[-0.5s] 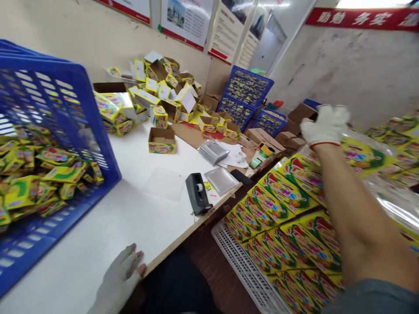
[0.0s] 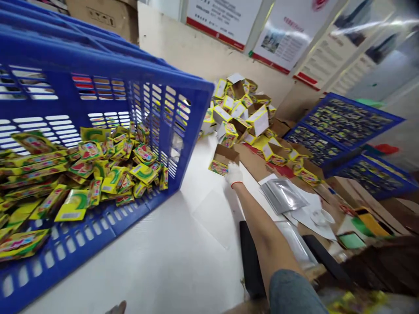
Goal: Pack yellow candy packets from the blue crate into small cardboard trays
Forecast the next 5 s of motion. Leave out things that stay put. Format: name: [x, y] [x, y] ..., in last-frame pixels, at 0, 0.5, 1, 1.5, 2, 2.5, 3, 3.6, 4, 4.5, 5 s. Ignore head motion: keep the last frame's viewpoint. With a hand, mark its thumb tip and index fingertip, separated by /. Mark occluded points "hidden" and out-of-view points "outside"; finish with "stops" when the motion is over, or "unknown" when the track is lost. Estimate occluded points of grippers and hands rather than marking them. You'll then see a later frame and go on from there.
open cardboard tray: [223, 160] [223, 177] [166, 304] outside outside outside outside outside hidden hidden hidden
right hand: [224, 172]/[226, 165] [234, 197]/[235, 203] outside unknown

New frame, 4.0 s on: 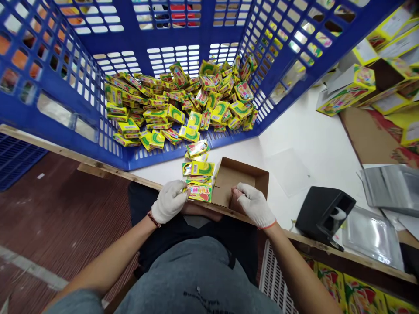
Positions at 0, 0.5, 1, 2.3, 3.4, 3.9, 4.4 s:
yellow candy packet: [200, 192] [233, 180] [226, 195] [220, 195] stops
yellow candy packet: [198, 180] [198, 180] [203, 186] [223, 182] stops
yellow candy packet: [200, 168] [200, 168] [200, 168] [202, 164] [225, 169] stops
yellow candy packet: [197, 148] [197, 148] [197, 148] [197, 148] [197, 148] [201, 146] [224, 160]
left hand: [185, 194]/[188, 192] [227, 189]/[225, 170] [196, 184]/[194, 187] [191, 163]/[199, 163] [239, 204]/[224, 197] [203, 158]/[201, 150] [216, 173]/[216, 152]
right hand: [233, 190]/[232, 196] [238, 184]/[242, 176] [232, 194]/[229, 192] [227, 179]/[226, 179] [237, 171]/[231, 167] [237, 176]/[235, 172] [232, 169]/[229, 162]

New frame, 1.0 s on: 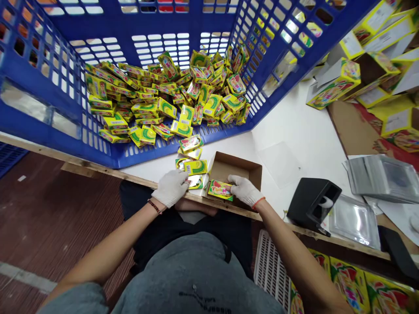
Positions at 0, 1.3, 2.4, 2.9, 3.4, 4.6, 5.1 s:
yellow candy packet: [196, 181] [217, 177] stops
yellow candy packet: [196, 167] [195, 159] [219, 164] stops
yellow candy packet: [191, 143] [191, 143] [191, 143] [194, 141] [217, 154] [231, 195] [232, 196]
yellow candy packet: [194, 154] [194, 154] [194, 154] [194, 154] [194, 154] [198, 148] [239, 177]
left hand: [189, 181]/[188, 183] [183, 159]/[193, 159] [233, 198]/[219, 192] [196, 153]/[194, 145] [210, 168]/[209, 147] [199, 148]/[197, 151] [203, 155]/[204, 150]
right hand: [227, 188]/[224, 187] [221, 174]/[220, 174] [230, 165]/[225, 161] [231, 170]/[229, 166] [226, 163]/[223, 156] [231, 184]/[227, 182] [243, 175]/[240, 171]

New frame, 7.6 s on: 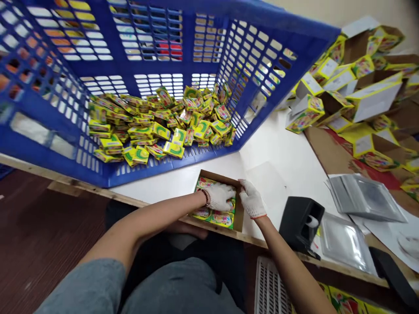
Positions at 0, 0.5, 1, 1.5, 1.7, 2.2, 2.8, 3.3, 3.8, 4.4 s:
yellow candy packet: [174, 149] [170, 150] [215, 198] [197, 210] stops
yellow candy packet: [156, 152] [162, 156] [168, 160] [174, 165] [199, 185] [205, 194] stops
yellow candy packet: [141, 154] [141, 154] [141, 154] [141, 154] [141, 154] [140, 161] [142, 154] [207, 177] [204, 181] hidden
left hand: [228, 206]/[234, 196] [170, 155]/[171, 153] [166, 167]/[168, 156] [170, 173]/[173, 165] [190, 189]/[191, 172] [161, 171]/[160, 159] [153, 155]/[149, 155] [190, 175]/[190, 165] [199, 176]/[203, 168] [176, 161]/[178, 153]
right hand: [241, 189]/[237, 180] [233, 182]/[231, 173] [216, 194]/[211, 190] [200, 200]/[199, 202] [211, 178]/[206, 177] [208, 190]/[205, 188] [210, 192]/[205, 192] [216, 177]/[214, 178] [216, 182]/[212, 179] [194, 198]/[196, 186]

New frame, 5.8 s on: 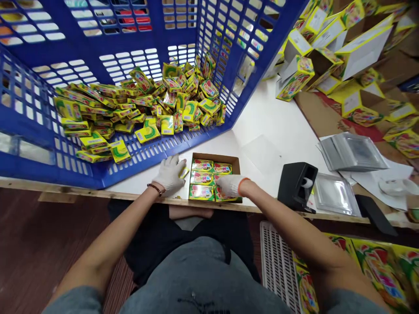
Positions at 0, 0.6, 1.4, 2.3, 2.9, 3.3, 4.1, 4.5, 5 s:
yellow candy packet: [183, 173] [179, 165] [220, 171] [222, 182] stops
yellow candy packet: [147, 133] [147, 133] [147, 133] [192, 143] [223, 150] [221, 166] [222, 169] stops
left hand: [183, 178]/[185, 162] [180, 172]/[175, 158] [201, 152]/[200, 155] unknown
right hand: [224, 190]/[220, 191] [215, 184]/[213, 182] [226, 166]/[219, 164] [216, 166]/[210, 166] [227, 153]/[220, 146] [224, 162]/[222, 160] [234, 163]/[226, 164] [195, 121]/[195, 120] [193, 135]/[193, 132]

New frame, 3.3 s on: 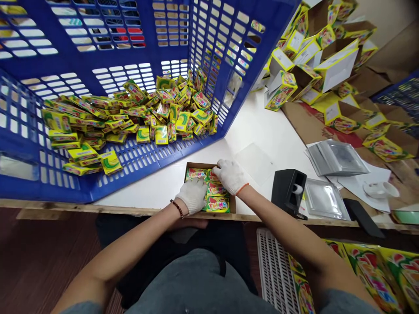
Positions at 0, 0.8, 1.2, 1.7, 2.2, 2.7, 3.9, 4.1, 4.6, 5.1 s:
yellow candy packet: hidden hidden hidden [158, 156] [170, 176] [174, 181] [193, 204] stops
yellow candy packet: hidden hidden hidden hidden [154, 162] [154, 162] [173, 165] [192, 166] [199, 172] [192, 174]
left hand: [206, 198]/[206, 189] [221, 185]/[221, 178] [176, 138]/[166, 126] [158, 156]/[157, 154] [167, 181]/[170, 178] [172, 182]/[175, 184] [172, 176]/[169, 166] [185, 175]/[186, 164] [210, 208]/[205, 198] [173, 156]/[180, 152]
right hand: [218, 172]/[215, 169] [228, 172]/[220, 173] [189, 131]/[189, 130] [187, 146]/[187, 142] [202, 204]/[198, 205] [204, 202]/[200, 201] [198, 189]/[194, 180] [207, 167]/[203, 159] [207, 174]/[201, 167] [200, 175]/[195, 170]

